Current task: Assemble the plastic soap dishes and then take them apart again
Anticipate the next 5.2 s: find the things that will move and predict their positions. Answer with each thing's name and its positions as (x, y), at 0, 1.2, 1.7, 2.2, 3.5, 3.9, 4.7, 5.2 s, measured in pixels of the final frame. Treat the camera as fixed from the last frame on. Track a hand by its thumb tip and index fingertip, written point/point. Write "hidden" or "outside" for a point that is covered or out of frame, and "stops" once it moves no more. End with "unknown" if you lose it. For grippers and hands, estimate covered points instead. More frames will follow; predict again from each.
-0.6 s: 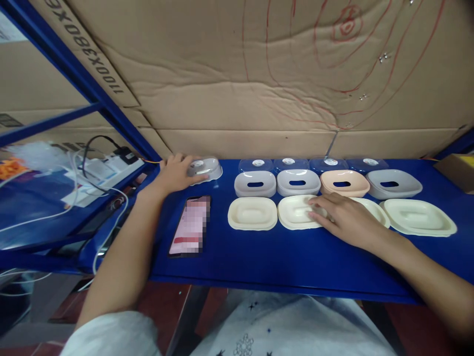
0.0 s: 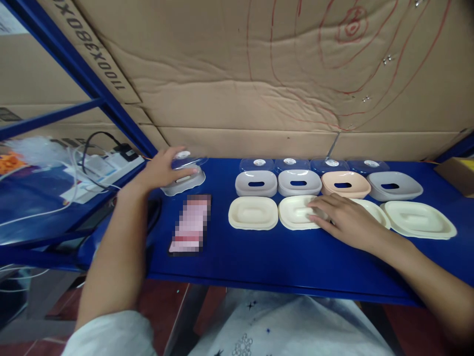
clear soap dish lid with sticker: (188, 158) (222, 167) (223, 163) stops
gray slotted soap dish insert: (185, 179) (185, 179) (187, 178) (179, 175) (185, 175) (191, 157) (267, 240) (253, 214)
cream soap dish base: (186, 188) hidden (190, 187) hidden (187, 185) (198, 168) (284, 265) (286, 241)
left hand: (198, 171)/(189, 153) (219, 176)/(216, 173) (201, 170)/(195, 165) (218, 192)/(208, 196) (198, 183)/(192, 162) (203, 167)/(195, 147) (260, 285)/(291, 219) (248, 246)/(268, 192)
right hand: (312, 217)/(306, 206) (312, 217)/(306, 206) (312, 218)/(307, 206) (312, 218)/(307, 207) (313, 220)/(305, 207) (313, 220)/(305, 208) (305, 237)/(296, 226) (311, 231)/(306, 230)

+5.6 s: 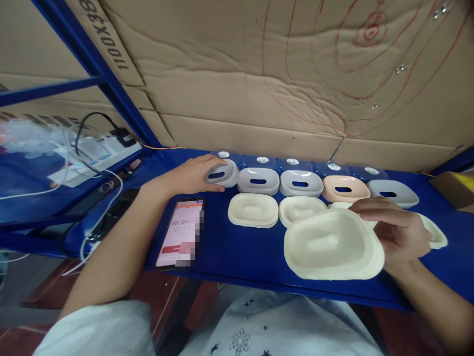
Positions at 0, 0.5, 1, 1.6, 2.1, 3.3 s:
cream soap dish base: (333, 245) (325, 245) (311, 234) (307, 239) (229, 217) (210, 207)
smartphone with lit screen: (180, 234) (180, 234) (185, 234) (159, 217) stops
left hand: (224, 189)/(229, 166) (230, 185)/(234, 164) (208, 211)/(195, 186) (242, 227)/(237, 184) (226, 243)/(236, 197) unknown
right hand: (347, 230)/(352, 217) (339, 222)/(348, 219) (332, 217)/(341, 221) (331, 225)/(335, 227) (311, 237)/(313, 241) unknown

